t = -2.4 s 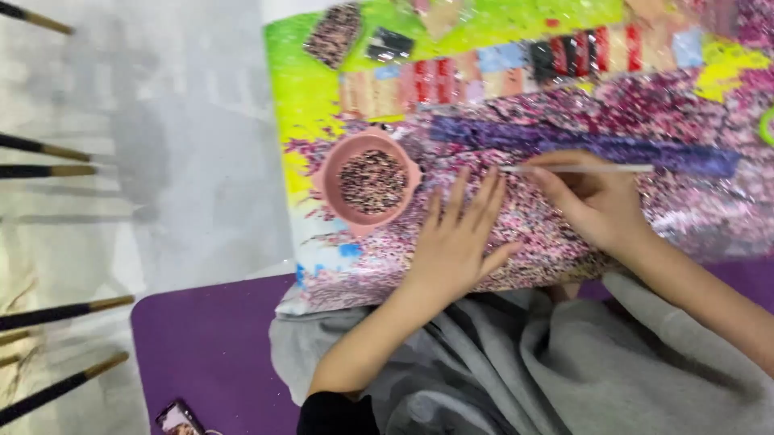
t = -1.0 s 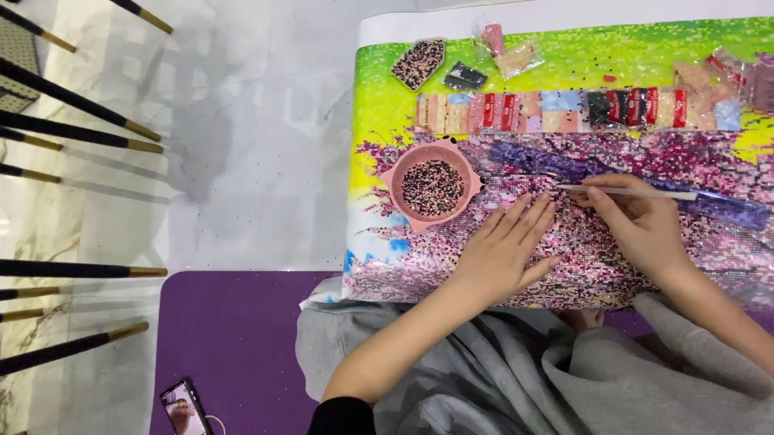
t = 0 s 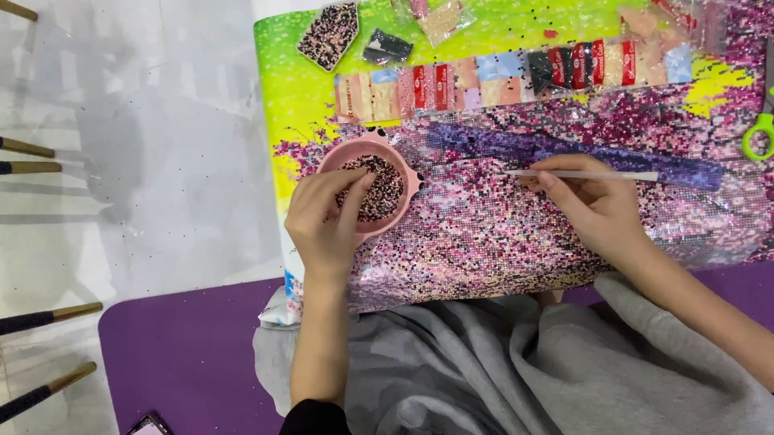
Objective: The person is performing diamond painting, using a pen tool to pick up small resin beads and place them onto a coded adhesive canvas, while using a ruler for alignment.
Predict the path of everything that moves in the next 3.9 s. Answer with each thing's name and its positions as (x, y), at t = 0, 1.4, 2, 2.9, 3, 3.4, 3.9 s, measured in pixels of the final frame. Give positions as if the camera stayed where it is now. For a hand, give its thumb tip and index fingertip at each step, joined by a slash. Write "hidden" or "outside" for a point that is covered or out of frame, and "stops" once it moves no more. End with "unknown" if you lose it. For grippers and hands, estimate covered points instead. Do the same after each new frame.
white diamond painting pen: (583, 174) (600, 169) (614, 148) (614, 148) (615, 147) (616, 145) (622, 144)
left hand: (368, 177)/(364, 172) (489, 283)/(500, 269) (537, 261)/(532, 202) (503, 232)/(472, 171) (503, 230)/(472, 171) (506, 226)/(474, 170) (541, 233)/(527, 174)
right hand: (543, 180)/(534, 167) (565, 170)/(547, 178) (599, 149)/(573, 162) (591, 152)/(572, 164) (590, 151)/(572, 163) (593, 148)/(578, 162) (614, 135)/(596, 153)

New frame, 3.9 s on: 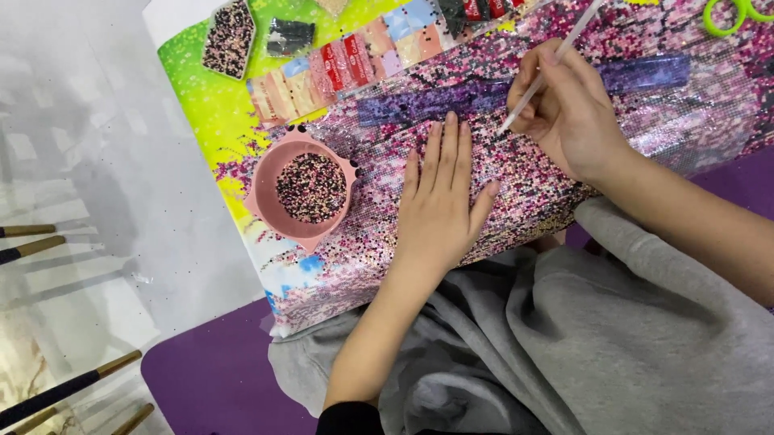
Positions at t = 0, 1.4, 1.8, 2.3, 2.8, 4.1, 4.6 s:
white diamond painting pen: (551, 63) (584, 35) (583, 35) (567, 49) stops
left hand: (498, 184)/(466, 126) (545, 179)/(526, 119) (544, 178)/(531, 123) (534, 177)/(529, 126) (534, 176)/(534, 124) (535, 174)/(523, 121) (535, 176)/(524, 125)
right hand: (540, 55)/(527, 82) outside/(580, 35) (589, 6)/(571, 41) (572, 17)/(557, 49) (572, 25)/(553, 55) stops

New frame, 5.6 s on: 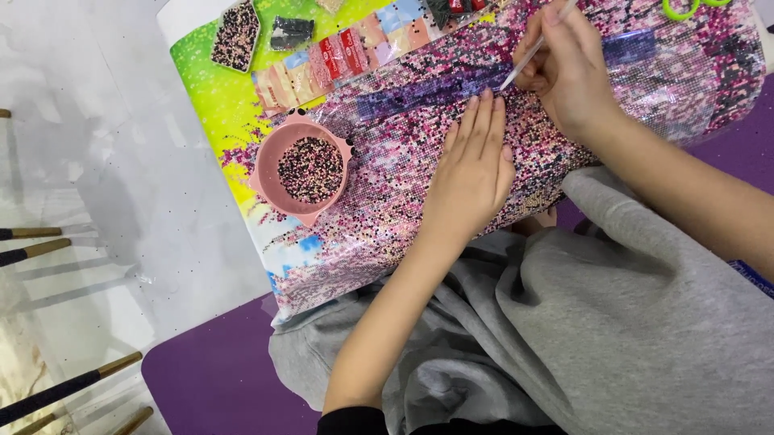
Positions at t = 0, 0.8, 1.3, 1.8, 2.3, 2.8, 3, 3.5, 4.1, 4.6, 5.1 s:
left hand: (509, 151)/(500, 103) (514, 154)/(515, 110) (515, 153)/(515, 112) (518, 151)/(519, 109) (390, 121)/(400, 114) (238, 113)/(283, 148) (231, 110)/(270, 125) (198, 152)/(265, 97) (202, 190)/(277, 144) (200, 181)/(266, 114) (195, 182)/(242, 119)
right hand: (543, 14)/(529, 38) (514, 60)/(512, 81) (517, 53)/(515, 78) (555, 13)/(545, 42) outside/(394, 22) (298, 164)/(317, 156) (296, 162)/(313, 152) (217, 146)/(234, 139) (204, 159)/(221, 141) (216, 174)/(230, 145) (237, 212)/(221, 179)

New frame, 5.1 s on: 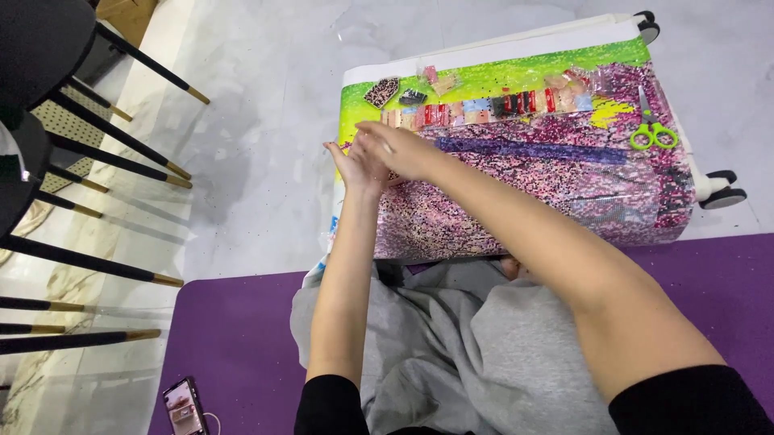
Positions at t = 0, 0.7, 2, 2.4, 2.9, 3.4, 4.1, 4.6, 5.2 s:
white diamond painting pen: hidden (516, 135) (494, 157) (497, 156) (500, 144) (498, 157) (493, 156) (498, 162) (497, 161)
translucent purple ruler: (530, 150) (523, 147) (488, 146) (489, 146) (487, 142) (483, 154) (479, 153) (484, 160) (484, 158)
left hand: (327, 142)/(367, 122) (330, 129)/(353, 118) (325, 151)/(349, 128) (320, 156)/(346, 132) (319, 157)/(350, 134) (325, 161)/(363, 140) stops
right hand: (361, 134)/(355, 127) (512, 149)/(510, 134) (486, 165)/(472, 146) (493, 169)/(484, 155) (487, 130)/(503, 164) (487, 154)/(493, 171) (480, 142)/(495, 169) (486, 145)/(498, 177) (496, 170)/(489, 164)

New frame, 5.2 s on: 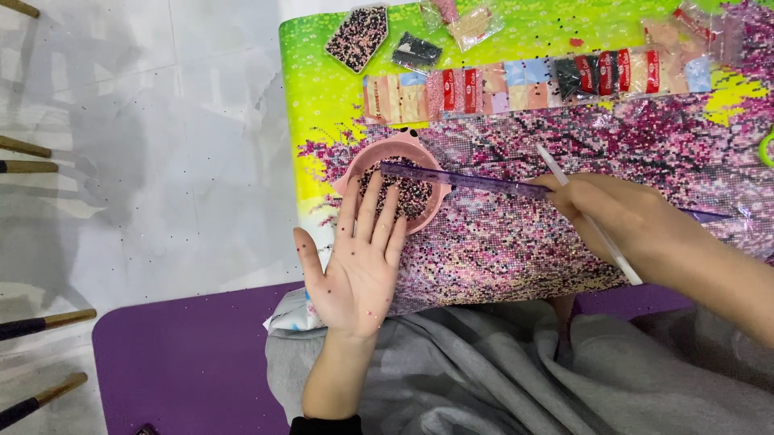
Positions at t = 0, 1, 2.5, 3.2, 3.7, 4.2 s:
white diamond painting pen: (588, 214) (579, 226) (562, 246) stops
translucent purple ruler: (555, 193) (540, 205) (535, 215) (528, 223) stops
left hand: (296, 227)/(357, 177) (308, 231)/(374, 193) (310, 229)/(363, 178) (260, 279)/(287, 196) (257, 276)/(283, 194) (260, 280)/(281, 194)
right hand: (581, 223)/(578, 223) (566, 237)/(555, 225) (543, 244)/(540, 242) (539, 258)/(533, 246) (550, 244)/(538, 245) (544, 247)/(531, 236)

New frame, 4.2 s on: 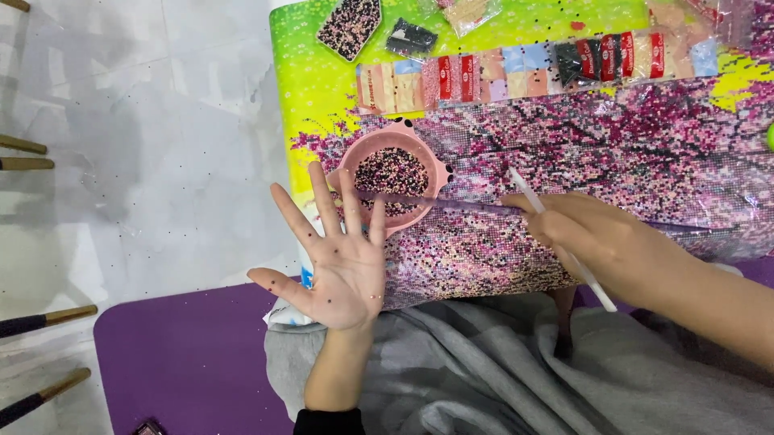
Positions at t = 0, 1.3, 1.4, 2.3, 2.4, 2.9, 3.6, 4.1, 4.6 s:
white diamond painting pen: (561, 238) (569, 232) (573, 227) (608, 201) (607, 201) (608, 201) (603, 204) (601, 206) (599, 212)
translucent purple ruler: (532, 213) (535, 216) (540, 212) (558, 182) (559, 182) (557, 180) (551, 184) (549, 186) (550, 192)
left hand: (253, 276)/(274, 188) (325, 300)/(293, 196) (327, 298)/(289, 197) (389, 228)/(393, 193) (391, 226)/(384, 180) (409, 228)/(413, 209) (391, 200)/(390, 190) (384, 195)/(385, 184) (249, 227)/(299, 146)
right hand: (545, 238)/(531, 228) (552, 237)/(552, 235) (550, 230)/(552, 230) (581, 183)/(610, 223) (585, 188)/(603, 225) (574, 200)/(586, 208) (574, 182)/(564, 183) (565, 211)/(580, 218) (575, 215)/(585, 228)

